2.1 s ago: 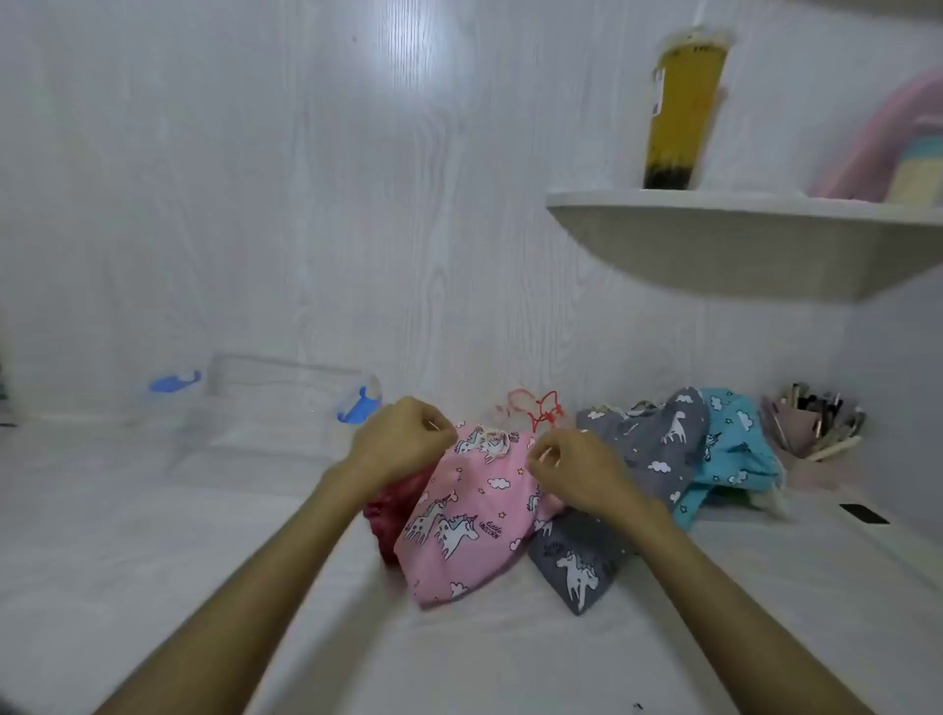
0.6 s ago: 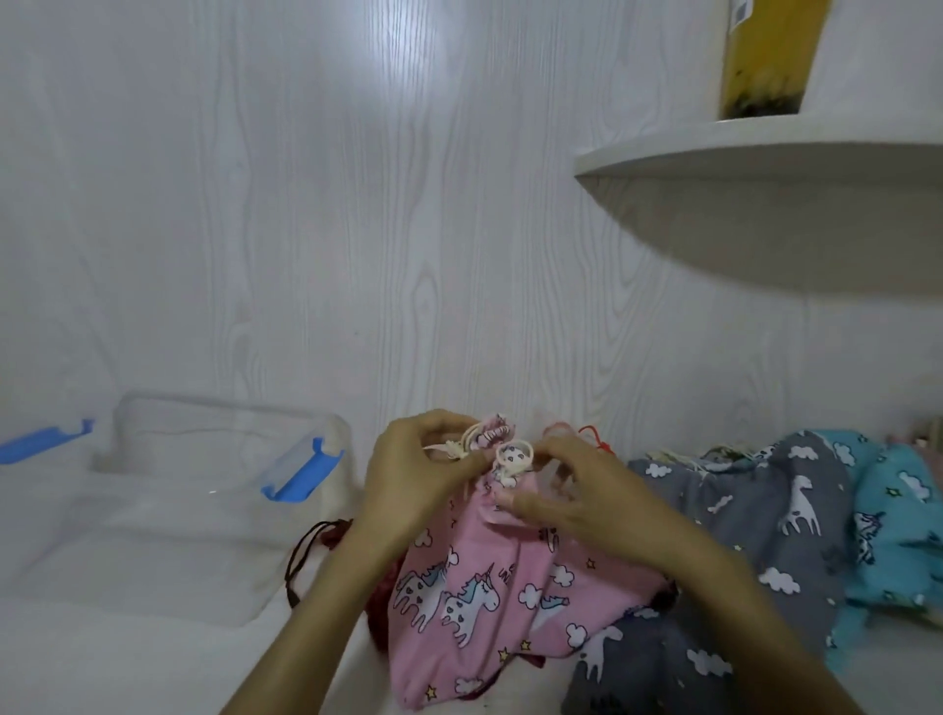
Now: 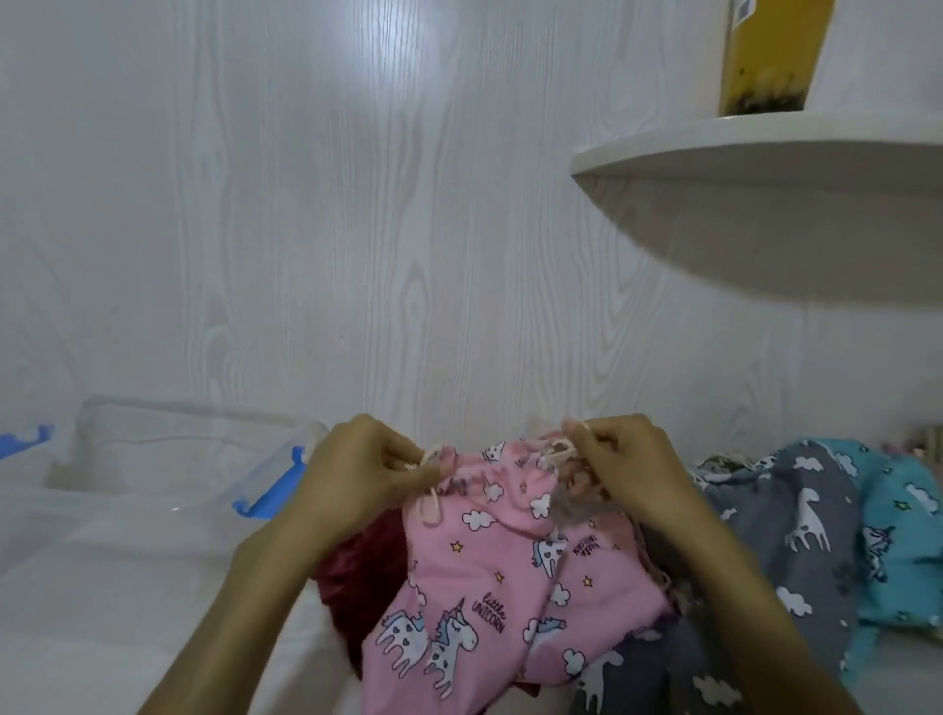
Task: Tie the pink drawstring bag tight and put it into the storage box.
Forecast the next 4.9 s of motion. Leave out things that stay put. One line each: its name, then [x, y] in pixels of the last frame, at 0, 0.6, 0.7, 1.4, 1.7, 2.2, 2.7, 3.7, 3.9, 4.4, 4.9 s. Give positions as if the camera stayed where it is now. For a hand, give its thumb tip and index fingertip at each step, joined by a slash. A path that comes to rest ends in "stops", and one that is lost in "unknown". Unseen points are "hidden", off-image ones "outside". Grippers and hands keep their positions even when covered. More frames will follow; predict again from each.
large pink unicorn drawstring bag: [464, 582] [471, 596] [472, 601] [467, 570] [486, 583] [469, 606] [464, 582] [445, 602] [445, 599] [455, 629] [464, 640]
left hand: [457, 466]/[442, 480] [522, 493]/[470, 504] [503, 497]/[469, 520] [341, 401]/[371, 430] [374, 508]/[358, 455] [476, 526]/[468, 536] [487, 437]/[495, 443] [455, 419]/[478, 427] [445, 421]/[459, 427] [516, 468]/[536, 481] [545, 514]/[537, 555]
right hand: [560, 420]/[558, 461] [585, 392]/[563, 423] [590, 403]/[568, 434] [687, 415]/[668, 437] [646, 491]/[661, 513] [520, 524]/[523, 517] [514, 450]/[531, 444] [504, 496]/[517, 504] [518, 459]/[505, 465] [534, 452]/[568, 494] [561, 492]/[520, 467]

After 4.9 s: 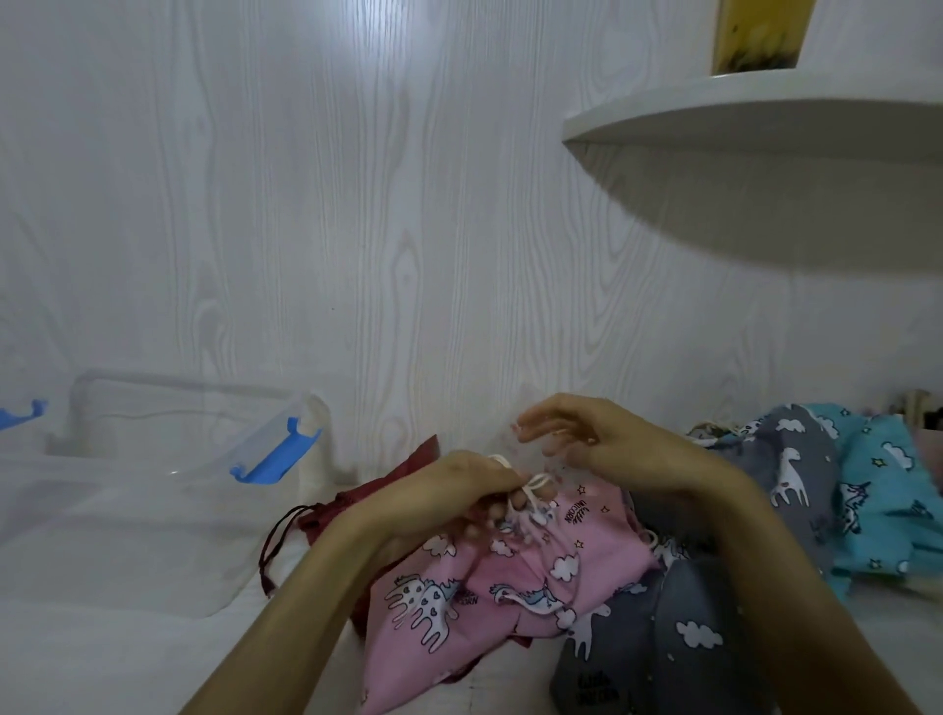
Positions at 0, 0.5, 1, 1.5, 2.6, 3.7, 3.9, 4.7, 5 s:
large pink unicorn drawstring bag: [457, 590] [455, 574] [451, 569] [450, 568] [452, 560] [451, 554] [445, 552] [437, 554] [432, 555]
left hand: [535, 472]/[527, 510] [483, 445]/[498, 475] [489, 438]/[500, 458] [498, 456]/[502, 440] [493, 422]/[494, 432] [485, 412]/[473, 425] [473, 401]/[466, 415] [458, 410]/[468, 420] [463, 393]/[475, 407]
right hand: [551, 452]/[511, 428] [584, 445]/[569, 408] [504, 443]/[513, 443] [482, 461]/[467, 453] [503, 427]/[502, 435] [538, 378]/[539, 393] [537, 385]/[565, 416] [541, 382]/[557, 408] [471, 426]/[495, 472]

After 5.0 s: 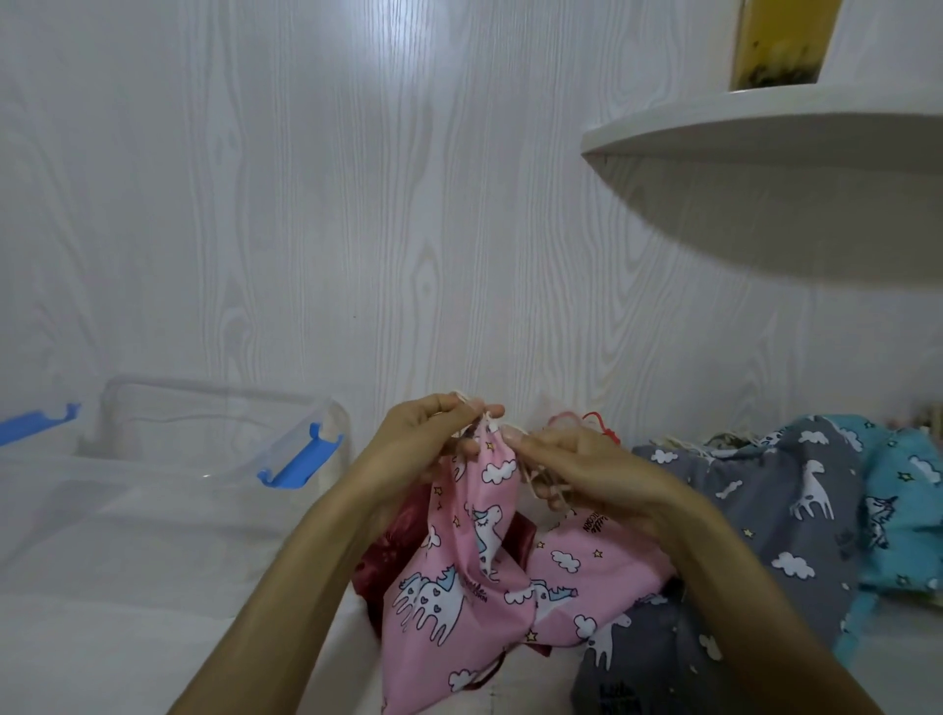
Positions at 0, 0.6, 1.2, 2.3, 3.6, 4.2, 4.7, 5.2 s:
large pink unicorn drawstring bag: [454, 563] [451, 569] [465, 607] [464, 576] [461, 573] [466, 587] [459, 583] [288, 308]
left hand: [484, 402]/[495, 416] [479, 386]/[491, 392] [562, 519]/[546, 560] [517, 454]/[519, 440] [502, 426]/[496, 440] [479, 454]/[458, 468] [400, 551]/[404, 560] [162, 248]/[161, 254]
right hand: [493, 436]/[516, 481] [533, 438]/[548, 475] [547, 399]/[570, 452] [552, 435]/[542, 472] [524, 415]/[518, 421] [535, 478]/[540, 485] [489, 574]/[480, 555] [316, 267]/[323, 243]

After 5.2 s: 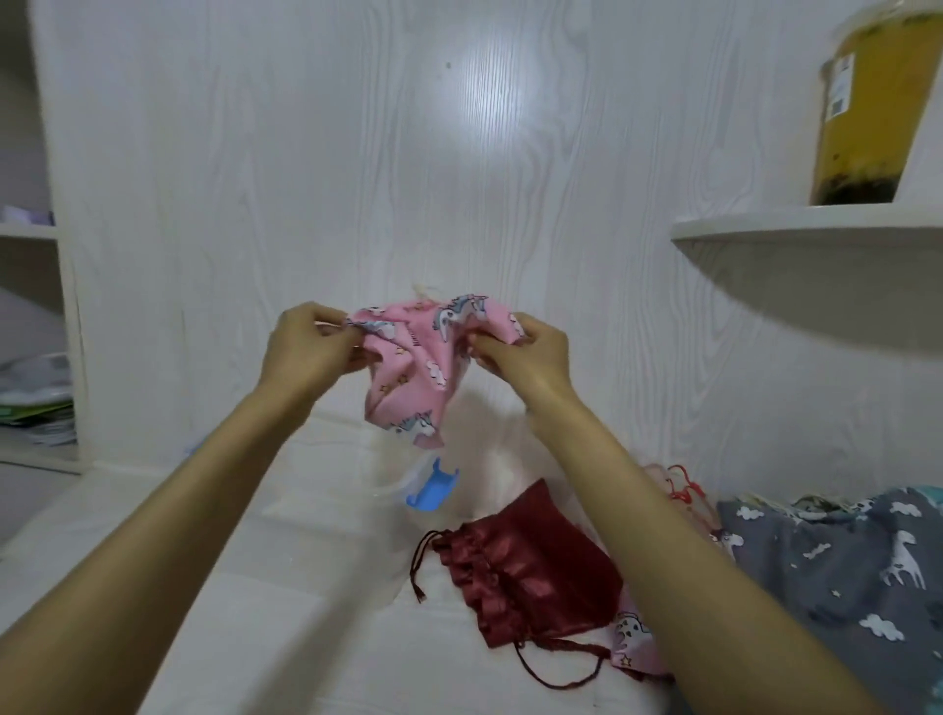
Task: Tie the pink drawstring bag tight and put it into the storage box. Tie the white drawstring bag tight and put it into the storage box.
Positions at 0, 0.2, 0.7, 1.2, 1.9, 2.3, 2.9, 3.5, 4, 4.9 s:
large pink unicorn drawstring bag: [420, 361] [371, 430] [403, 527] [399, 536] stops
white translucent bag with red drawstring: [681, 498] [681, 498] [681, 498] [681, 498] [625, 525] [635, 523] [615, 488] [621, 507] [630, 512] [638, 529]
left hand: [362, 327]/[359, 331] [344, 407]/[338, 413] [439, 490]/[396, 508] [533, 461]/[542, 458] [575, 458]/[574, 457] [610, 459]/[614, 489] [585, 445]/[597, 449] [530, 433]/[551, 444] [495, 420]/[505, 423] [603, 492]/[611, 485]
right hand: [465, 342]/[473, 327] [409, 422]/[399, 406] [437, 441]/[424, 431] [637, 463]/[631, 435] [649, 505]/[639, 489] [637, 486]/[630, 475] [646, 449]/[638, 440] [694, 464]/[678, 462] [800, 460]/[783, 444] [684, 466]/[681, 473]

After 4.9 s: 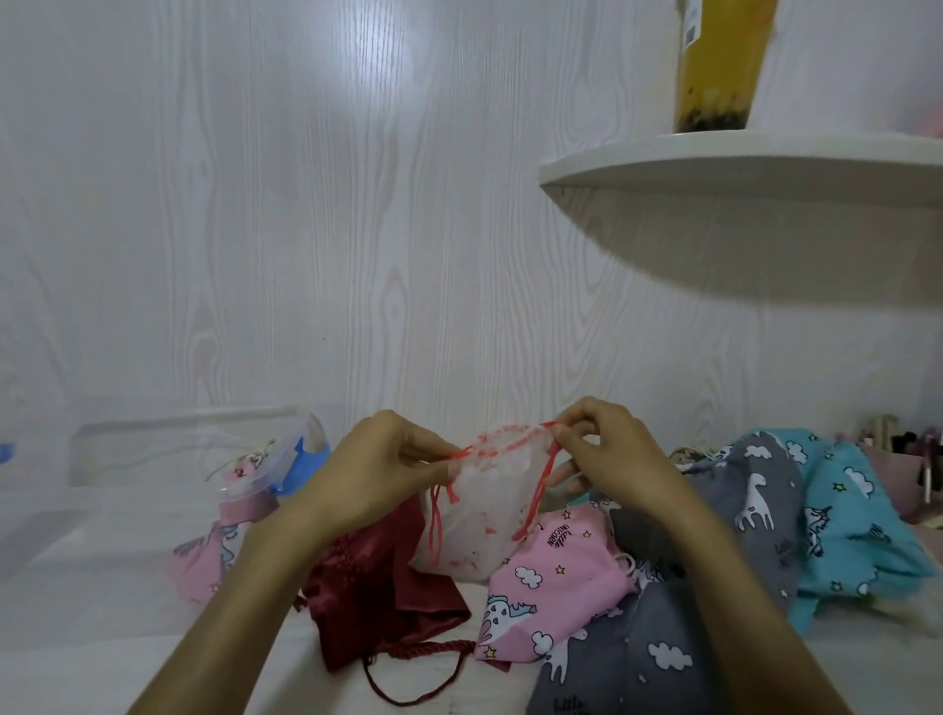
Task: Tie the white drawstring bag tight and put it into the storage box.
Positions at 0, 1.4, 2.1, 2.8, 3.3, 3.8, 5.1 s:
white translucent bag with red drawstring: [482, 506] [469, 509] [444, 511] [422, 511] [493, 516] [467, 545] [445, 526]
left hand: [463, 466]/[474, 457] [436, 434]/[444, 453] [438, 447]/[439, 475] [411, 419]/[425, 423] [531, 539]/[546, 534] [504, 462]/[524, 494] [469, 431]/[483, 432]
right hand: [553, 428]/[550, 436] [486, 433]/[497, 413] [437, 535]/[445, 565] [486, 491]/[508, 520] [512, 414]/[542, 469] [519, 478]/[479, 458] [472, 450]/[477, 461]

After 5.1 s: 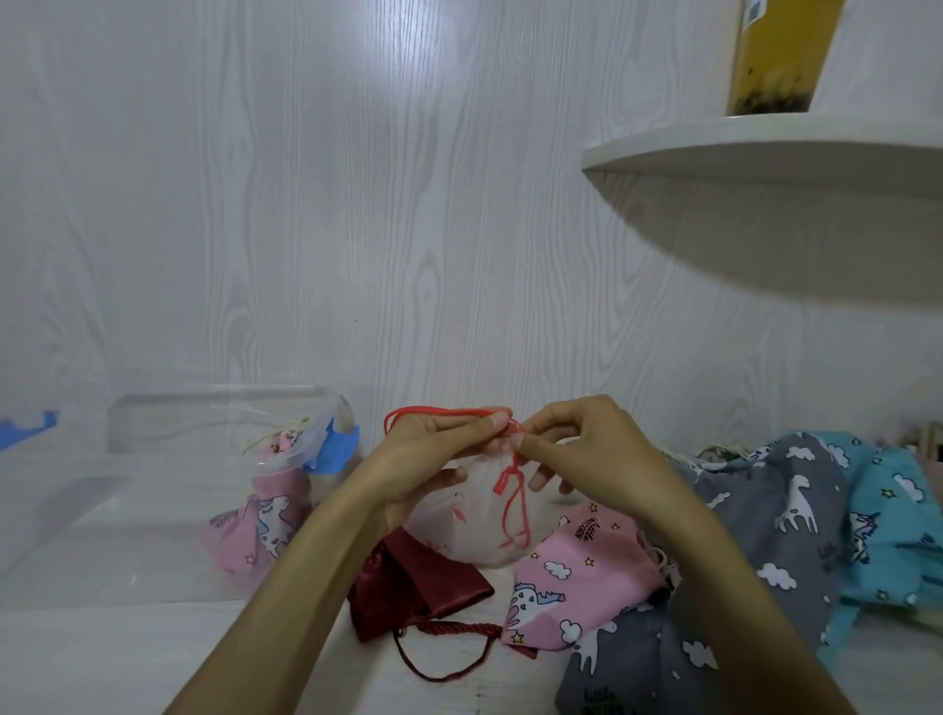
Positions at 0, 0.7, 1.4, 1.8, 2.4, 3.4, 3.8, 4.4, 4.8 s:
white translucent bag with red drawstring: [479, 512] [486, 516] [496, 519] [491, 514] [494, 512] [495, 533] [485, 526] [493, 490] [511, 498]
left hand: [506, 417]/[519, 419] [508, 438]/[511, 423] [513, 440]/[512, 422] unknown
right hand: [508, 437]/[512, 448] [525, 443]/[531, 449] [521, 441]/[512, 455] [518, 434]/[505, 447] [537, 426]/[525, 424] [575, 399]/[580, 405] [565, 415]/[549, 401] [572, 398]/[580, 427] [578, 367]/[590, 397]

